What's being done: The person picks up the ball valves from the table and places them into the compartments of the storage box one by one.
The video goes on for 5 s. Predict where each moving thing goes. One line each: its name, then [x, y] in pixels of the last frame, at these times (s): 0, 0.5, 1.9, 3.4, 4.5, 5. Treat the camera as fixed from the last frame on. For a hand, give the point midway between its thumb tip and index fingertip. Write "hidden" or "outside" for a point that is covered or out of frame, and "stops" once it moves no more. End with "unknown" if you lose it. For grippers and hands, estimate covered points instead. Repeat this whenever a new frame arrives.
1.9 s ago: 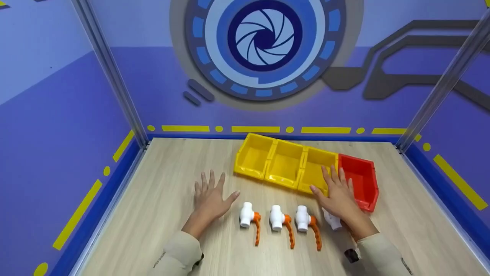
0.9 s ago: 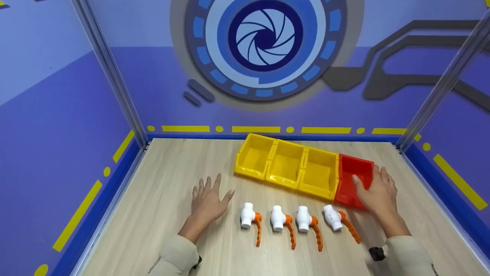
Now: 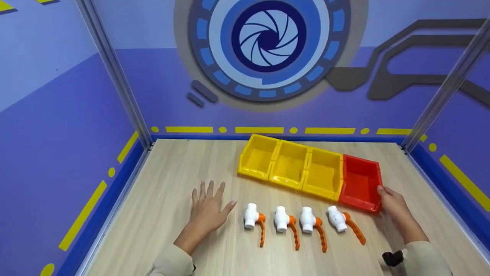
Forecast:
yellow and red four-compartment storage box: [309, 172] [309, 172] [305, 173] [293, 171] stops
right hand: [383, 187] [380, 186] [374, 181] [357, 168] stops

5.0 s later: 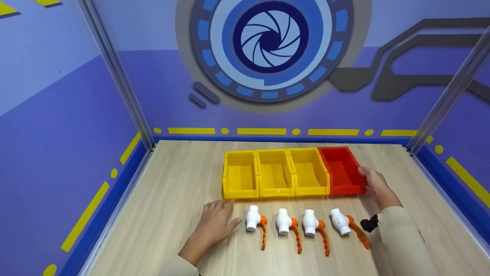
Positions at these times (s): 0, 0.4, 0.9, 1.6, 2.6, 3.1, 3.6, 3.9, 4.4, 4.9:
white ball valve with orange handle: [256, 221] [256, 221] [257, 220] [257, 220] [255, 217] [250, 205] [247, 196] [246, 189] [245, 178] [242, 174]
left hand: [241, 211] [256, 216] [263, 219] [262, 220] [260, 216] [255, 205] [252, 194] [251, 188] [249, 177] [246, 172]

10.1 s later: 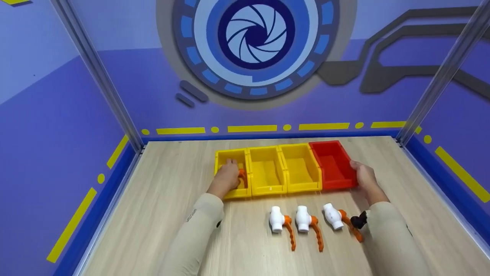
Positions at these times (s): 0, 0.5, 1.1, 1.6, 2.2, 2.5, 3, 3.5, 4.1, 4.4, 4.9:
left hand: [240, 174] [240, 175] [240, 174] [243, 171] [251, 185] [254, 192] [264, 205] [285, 221] stops

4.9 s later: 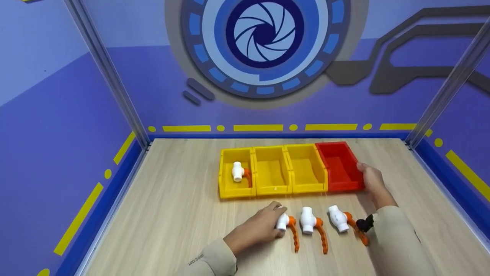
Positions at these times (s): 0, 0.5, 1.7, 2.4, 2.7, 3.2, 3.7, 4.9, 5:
white ball valve with orange handle: [286, 222] [286, 221] [284, 215] [278, 201] [276, 196] [276, 189] [275, 187] [272, 174] [271, 174]
left hand: [288, 222] [288, 222] [288, 215] [281, 201] [281, 197] [280, 189] [278, 188] [277, 176] [276, 175]

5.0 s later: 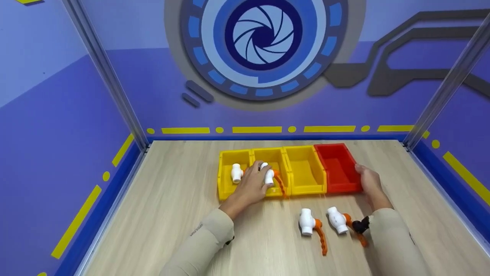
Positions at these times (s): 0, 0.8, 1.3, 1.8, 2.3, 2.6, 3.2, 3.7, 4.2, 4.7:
left hand: [275, 177] [274, 169] [275, 169] [276, 173] [274, 175] [274, 176] [272, 174] [270, 171] stops

